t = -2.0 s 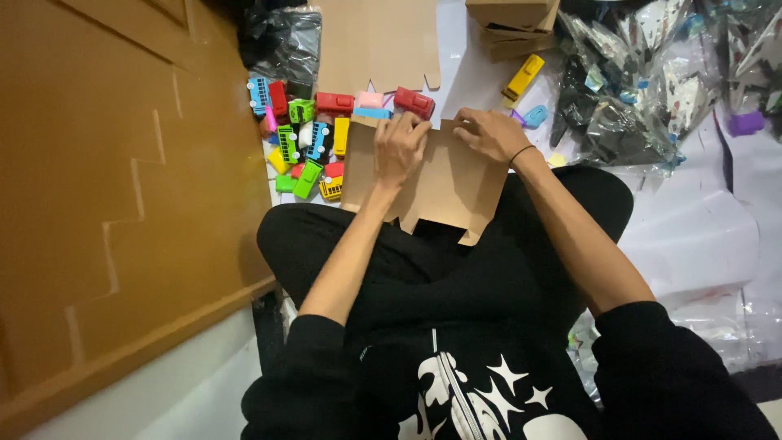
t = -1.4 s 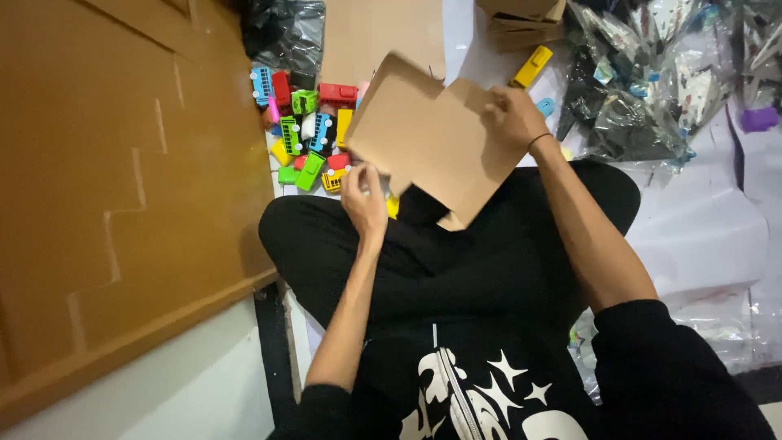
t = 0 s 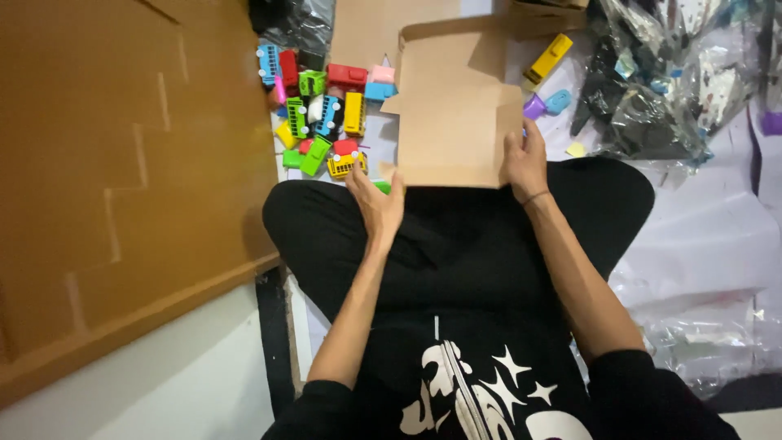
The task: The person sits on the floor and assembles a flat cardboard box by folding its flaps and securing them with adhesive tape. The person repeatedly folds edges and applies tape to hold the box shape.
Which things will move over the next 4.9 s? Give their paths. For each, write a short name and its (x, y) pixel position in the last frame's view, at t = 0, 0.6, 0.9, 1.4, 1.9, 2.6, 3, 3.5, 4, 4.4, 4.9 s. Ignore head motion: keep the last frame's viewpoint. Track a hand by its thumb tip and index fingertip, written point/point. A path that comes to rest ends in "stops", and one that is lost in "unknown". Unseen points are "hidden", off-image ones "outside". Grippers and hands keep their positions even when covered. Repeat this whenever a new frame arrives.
brown cardboard folding box: (453, 108) (433, 172) (435, 172) (471, 196) (476, 199) (483, 199) (484, 198) (487, 197) (492, 190) (490, 185) (495, 194)
left hand: (397, 177)/(357, 161) (364, 136)/(367, 128) (369, 122)/(362, 105) (386, 131)/(385, 119) (378, 179)/(390, 175) (399, 175)/(399, 173) (398, 171)/(400, 174) (378, 175)/(399, 186) (403, 167)/(399, 170) (403, 147)/(402, 150) (409, 150)/(413, 150)
right hand: (512, 132)/(509, 114) (433, 159)/(440, 113) (388, 110)/(383, 107) (407, 113)/(419, 113) (398, 155)/(410, 157) (405, 164)/(409, 169) (404, 170)/(414, 168) (406, 171)/(411, 175) (402, 151)/(410, 153) (399, 141)/(408, 142) (407, 148)/(416, 148)

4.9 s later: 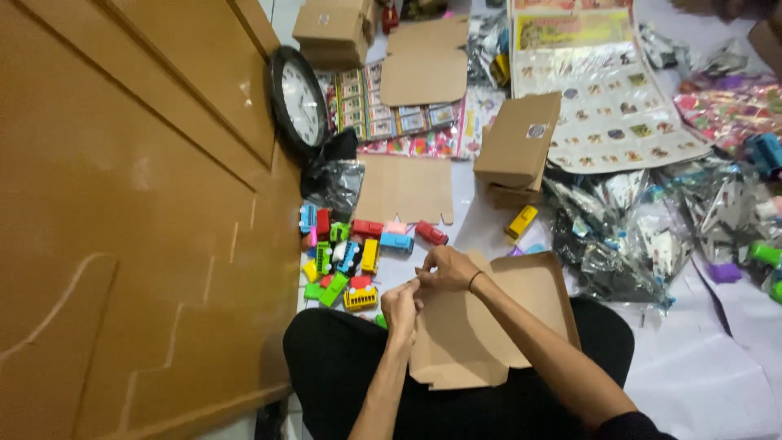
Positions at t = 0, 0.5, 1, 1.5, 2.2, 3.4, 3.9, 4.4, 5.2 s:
left hand: (418, 281)/(422, 281) (424, 277)/(417, 277) (421, 281)/(419, 282) (421, 284)/(421, 282) (420, 285)/(418, 284) (420, 285)/(421, 286) (422, 284)/(423, 286) (422, 288)/(424, 286) (423, 277)/(421, 257)
right hand: (417, 278)/(423, 280) (420, 278)/(425, 279) (417, 278)/(424, 281) (421, 282)/(424, 285) (420, 280)/(427, 283) (420, 282)/(418, 286) (420, 284)/(419, 276) (424, 284)/(424, 280) (423, 270)/(421, 264)

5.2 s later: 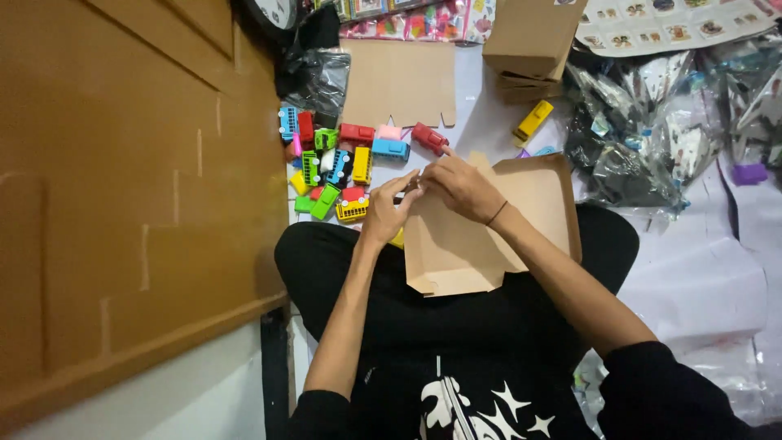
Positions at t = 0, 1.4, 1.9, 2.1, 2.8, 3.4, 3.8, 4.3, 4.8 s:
brown cardboard folding box: (491, 226) (487, 240) (488, 242) (487, 243) (487, 246) (483, 238) (482, 239) (480, 246) (466, 218)
left hand: (422, 191)/(421, 168) (416, 184)/(425, 180) (418, 188)/(426, 184) (420, 187)/(426, 183) (419, 199)/(420, 203) (411, 193)/(416, 194) (414, 197)/(417, 201) (411, 196)/(416, 194) (391, 179)/(394, 176)
right hand: (423, 183)/(421, 177) (420, 189)/(417, 185) (424, 192)/(419, 184) (426, 195)/(419, 192) (429, 205)/(443, 201) (418, 200)/(436, 197) (420, 199)/(438, 196) (417, 201)/(435, 197) (427, 193)/(411, 159)

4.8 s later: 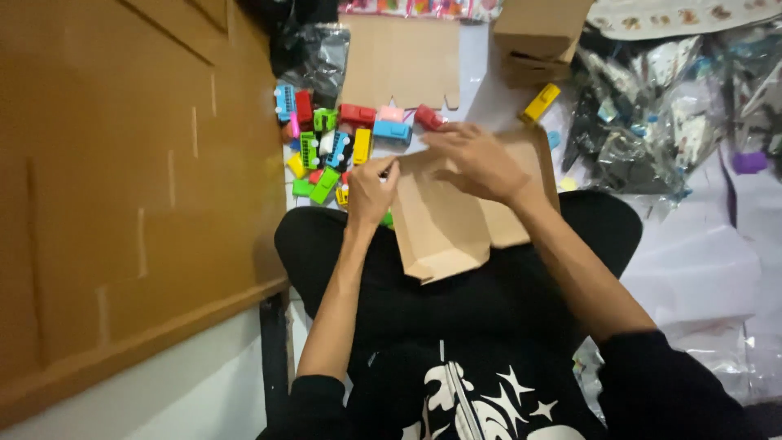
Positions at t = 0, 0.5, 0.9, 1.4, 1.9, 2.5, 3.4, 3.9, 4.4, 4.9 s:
brown cardboard folding box: (473, 203) (406, 128) (400, 121) (400, 118) (403, 123) stops
left hand: (396, 162)/(399, 158) (346, 172)/(346, 172) (362, 182)/(361, 182) (462, 205)/(456, 189) (446, 183)/(445, 185) (440, 180)/(439, 178) (441, 170)/(438, 175) (437, 174)/(438, 173) (426, 173)/(430, 171) (431, 171)/(433, 171)
right hand: (434, 176)/(419, 140) (469, 199)/(462, 201) (465, 165)/(462, 154) (453, 173)/(455, 161) (452, 165)/(453, 166) (448, 174)/(455, 165) (439, 181)/(449, 169) (439, 179)/(450, 167) stops

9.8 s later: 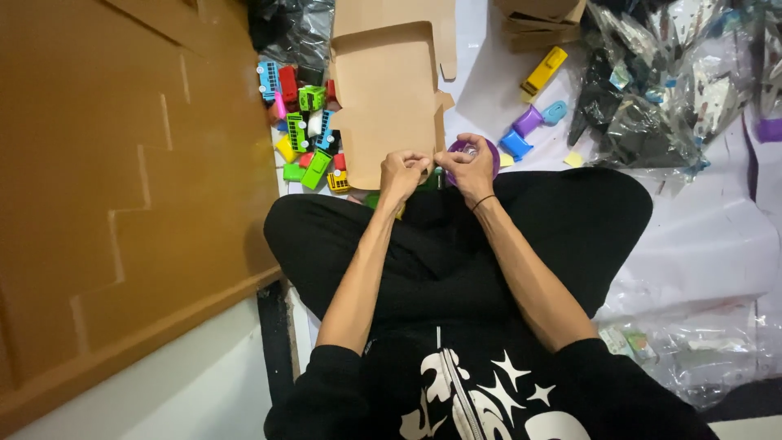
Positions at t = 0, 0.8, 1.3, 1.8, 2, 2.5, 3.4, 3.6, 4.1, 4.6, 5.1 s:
left hand: (428, 161)/(428, 157) (431, 162)/(431, 158) (435, 164)/(430, 159) (434, 165)/(427, 157) (433, 166)/(426, 159) (430, 166)/(427, 160) (439, 165)/(436, 161) (435, 163)/(433, 159) (441, 156)/(438, 155) (439, 162)/(440, 159) (446, 163)/(444, 160)
right hand: (431, 156)/(455, 137) (432, 158)/(458, 138) (433, 159)/(457, 139) (432, 164)/(466, 135) (433, 164)/(460, 139) (437, 166)/(443, 156) (433, 171)/(442, 158) (436, 165)/(445, 157) (441, 157)/(446, 155) (445, 159)/(450, 153) (448, 154)/(451, 155)

